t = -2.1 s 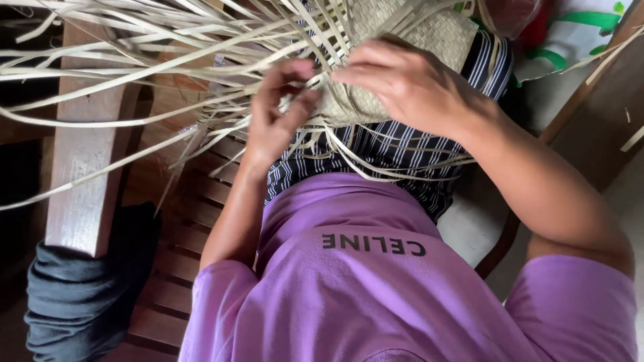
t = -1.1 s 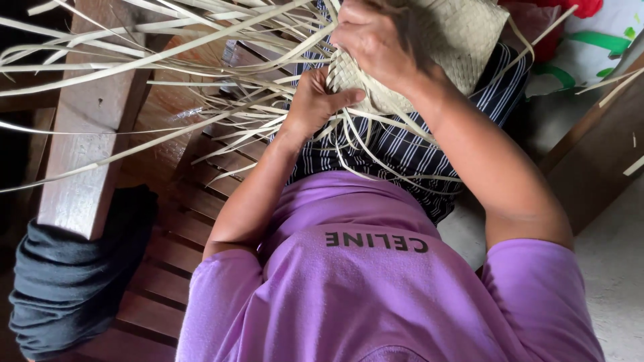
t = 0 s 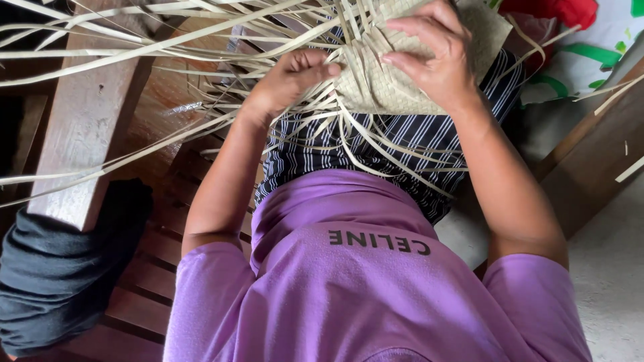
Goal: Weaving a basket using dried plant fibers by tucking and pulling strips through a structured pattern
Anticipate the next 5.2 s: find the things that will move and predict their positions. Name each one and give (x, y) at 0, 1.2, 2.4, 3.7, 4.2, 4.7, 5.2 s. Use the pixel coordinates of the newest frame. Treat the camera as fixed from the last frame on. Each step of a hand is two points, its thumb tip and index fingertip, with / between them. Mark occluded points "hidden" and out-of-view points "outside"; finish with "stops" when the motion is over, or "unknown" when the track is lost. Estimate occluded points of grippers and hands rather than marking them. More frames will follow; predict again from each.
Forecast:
partly woven straw basket with loose strips: (402, 62) (406, 66) (396, 89) (388, 97) (387, 95) (392, 90) (399, 95)
left hand: (340, 73)/(319, 85) (331, 121)/(320, 113) (321, 122)/(318, 109) (320, 122)/(320, 115) (329, 118)/(325, 111) (313, 112)/(315, 112) (362, 97)/(330, 119)
right hand: (378, 58)/(391, 23) (449, 70)/(472, 42) (463, 108)/(472, 111) (399, 85)/(405, 85) (399, 87)/(408, 88) (441, 77)/(456, 61) (408, 127)/(457, 47)

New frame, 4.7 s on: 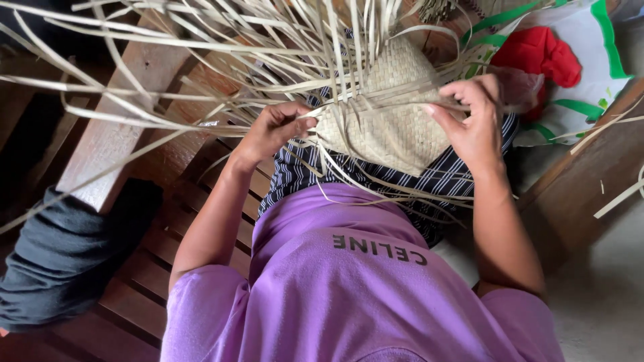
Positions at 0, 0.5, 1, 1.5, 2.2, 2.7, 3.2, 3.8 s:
partly woven straw basket with loose strips: (384, 113) (391, 118) (424, 103) (410, 78) (405, 79) (402, 78) (402, 80) (395, 77)
left hand: (315, 125)/(317, 126) (360, 118)/(331, 136) (436, 88)/(403, 102) (373, 80)/(356, 96) (375, 70)/(378, 61) outside (320, 103)/(328, 96) (176, 44)/(156, 29)
right hand: (427, 106)/(439, 93) (398, 146)/(441, 82) (428, 143)/(461, 110) (433, 93)/(442, 64) (376, 70)/(381, 69) (366, 85)/(367, 79) (361, 71)/(361, 68) (366, 84)/(356, 65)

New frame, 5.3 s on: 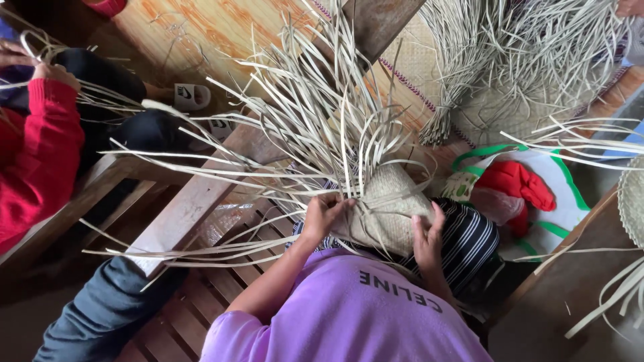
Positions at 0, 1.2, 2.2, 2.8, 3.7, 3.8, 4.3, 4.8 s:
partly woven straw basket with loose strips: (380, 209) (383, 195) (382, 191) (384, 189) (394, 209) (392, 212) (387, 208) (393, 211)
left hand: (354, 202)/(347, 210) (339, 206)/(345, 209) (343, 210)/(345, 208) (344, 212)/(345, 209) (341, 211)/(339, 213) (341, 211)/(340, 216) (338, 210)/(337, 218) (348, 210)/(348, 219)
right hand: (416, 216)/(434, 202) (348, 218)/(347, 211) (350, 211)/(344, 210) (346, 209)/(345, 205) (385, 194)/(384, 205) (412, 188)/(410, 192) (389, 190)/(386, 188) (367, 201)/(375, 204)

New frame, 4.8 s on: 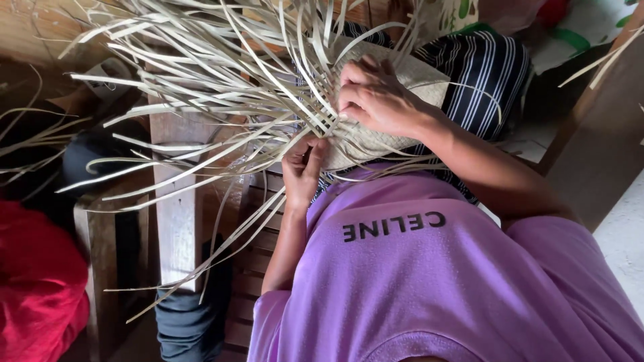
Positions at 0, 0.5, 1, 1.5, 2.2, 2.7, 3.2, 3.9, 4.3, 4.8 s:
partly woven straw basket with loose strips: (377, 109) (377, 102) (383, 94) (382, 97) (386, 95) (394, 92) (387, 92) (386, 95) stops
left hand: (323, 141)/(329, 150) (321, 144)/(326, 150) (326, 137)/(333, 137) (324, 137)/(329, 143) (330, 134)/(326, 128) (327, 126)/(328, 128) (330, 129)/(330, 125) (332, 130)/(329, 144) (330, 130)/(329, 142) (334, 120)/(335, 111)
right hand: (344, 109)/(354, 109) (314, 134)/(313, 128) (329, 136)/(329, 134) (341, 139)/(328, 143) (335, 125)/(326, 128) (319, 117)/(306, 116) (320, 119)/(319, 116) (347, 142)/(352, 137) (340, 127)/(332, 133) (335, 104)/(319, 91)

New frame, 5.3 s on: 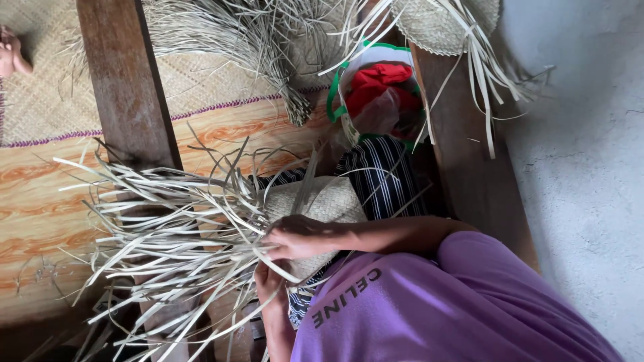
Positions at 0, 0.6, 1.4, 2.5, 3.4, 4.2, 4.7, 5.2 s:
partly woven straw basket with loose strips: (310, 213) (313, 225) (299, 226) (301, 230) (321, 228) (311, 232) (319, 231) (311, 239)
left hand: (279, 256)/(286, 263) (287, 255)/(290, 256) (280, 252)/(284, 253) (280, 250)/(283, 255) (289, 244)/(291, 253) (285, 242)/(293, 253) (292, 258)/(286, 254) (273, 237)/(271, 235)
right hand: (271, 255)/(278, 250) (272, 255)/(272, 253) (280, 252)/(294, 256) (265, 252)/(265, 246) (261, 238)/(250, 214) (287, 254)/(284, 253) (294, 243)/(289, 241) (287, 248)/(288, 247)

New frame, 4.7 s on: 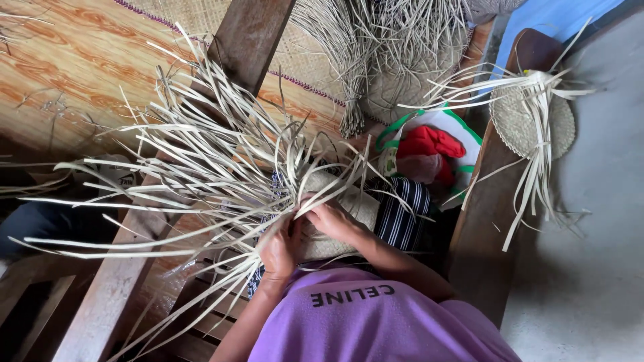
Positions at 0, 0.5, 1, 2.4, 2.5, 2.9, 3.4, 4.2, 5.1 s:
left hand: (300, 221)/(297, 215) (294, 196)/(294, 192) (98, 80)/(14, 67) (155, 216)/(139, 217) (109, 262)/(76, 276) (281, 215)/(277, 209) (282, 220)/(280, 219) (298, 209)/(290, 221) (299, 208)/(297, 211)
right hand: (302, 215)/(299, 210) (299, 212)/(299, 213) (293, 209)/(293, 210) (300, 214)/(299, 205) (299, 214)/(296, 202) (298, 220)/(294, 208) (314, 213)/(309, 202) (341, 204)/(353, 181) (364, 200)/(372, 194)

